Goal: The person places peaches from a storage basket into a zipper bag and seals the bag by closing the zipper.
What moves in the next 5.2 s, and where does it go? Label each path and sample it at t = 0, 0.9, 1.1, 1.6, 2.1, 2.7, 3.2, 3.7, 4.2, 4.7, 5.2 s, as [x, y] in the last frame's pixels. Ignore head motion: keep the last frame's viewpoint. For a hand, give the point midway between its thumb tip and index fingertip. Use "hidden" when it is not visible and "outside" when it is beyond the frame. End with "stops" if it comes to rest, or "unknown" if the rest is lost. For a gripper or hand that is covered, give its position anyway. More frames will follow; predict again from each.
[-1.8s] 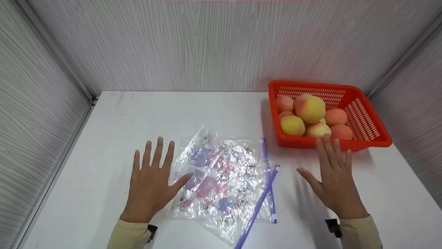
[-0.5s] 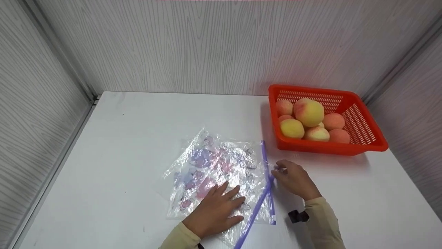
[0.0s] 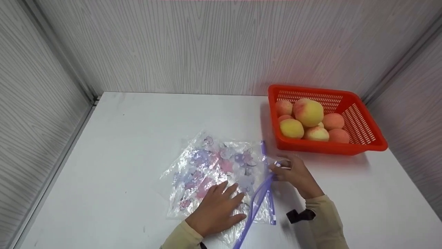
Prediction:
left hand: [241, 201] [246, 196] [251, 194] [256, 187] [256, 178] [250, 165] [251, 160] [252, 147] [236, 141] [216, 139] [210, 144]
right hand: [269, 157] [267, 149] [265, 150] [259, 143] [250, 144] [249, 146] [252, 148] [252, 149] [258, 148] [267, 149] [270, 150]

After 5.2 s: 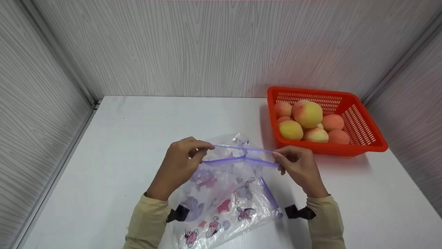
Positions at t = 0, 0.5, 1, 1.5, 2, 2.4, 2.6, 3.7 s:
left hand: [209, 147] [216, 147] [219, 144] [203, 143] [206, 146] [218, 146] [221, 147] [223, 146]
right hand: [269, 152] [269, 150] [264, 151] [272, 151] [273, 149] [269, 152] [267, 152] [302, 105]

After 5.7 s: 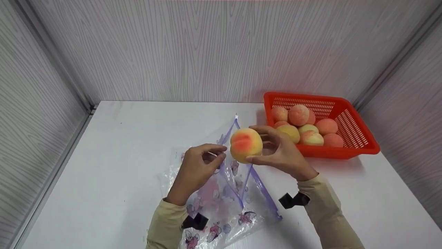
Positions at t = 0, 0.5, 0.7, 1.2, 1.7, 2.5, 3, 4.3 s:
clear printed zipper bag with purple seal: hidden [221, 180] [218, 187] [218, 187] [224, 180] [224, 166] [235, 168] [237, 168]
large yellow peach with red blush: hidden [245, 149] [229, 179] [229, 179] [224, 177] [214, 180] stops

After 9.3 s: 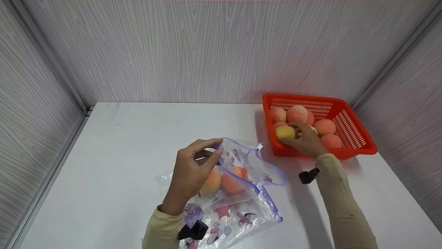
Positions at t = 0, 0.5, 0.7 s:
yellow peach: [286, 134] [292, 128] [297, 121]
right hand: [280, 129] [291, 119] [297, 114]

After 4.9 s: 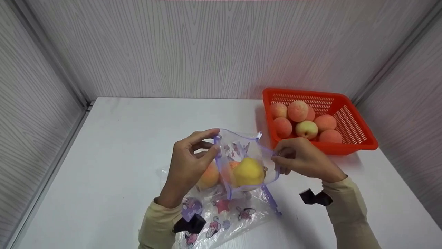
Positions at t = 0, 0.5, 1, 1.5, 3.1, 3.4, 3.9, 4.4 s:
clear printed zipper bag with purple seal: [233, 167] [233, 155] [236, 158] [234, 162] [233, 166] stops
pink and pale yellow peach: [230, 171] [240, 163] [242, 164] [238, 165] stops
yellow peach: [249, 174] [220, 176] [224, 181] stops
left hand: [217, 136] [206, 128] [213, 139] [218, 129] [215, 134] stops
right hand: [269, 158] [273, 127] [273, 125] [269, 122] [279, 119] [274, 124] unknown

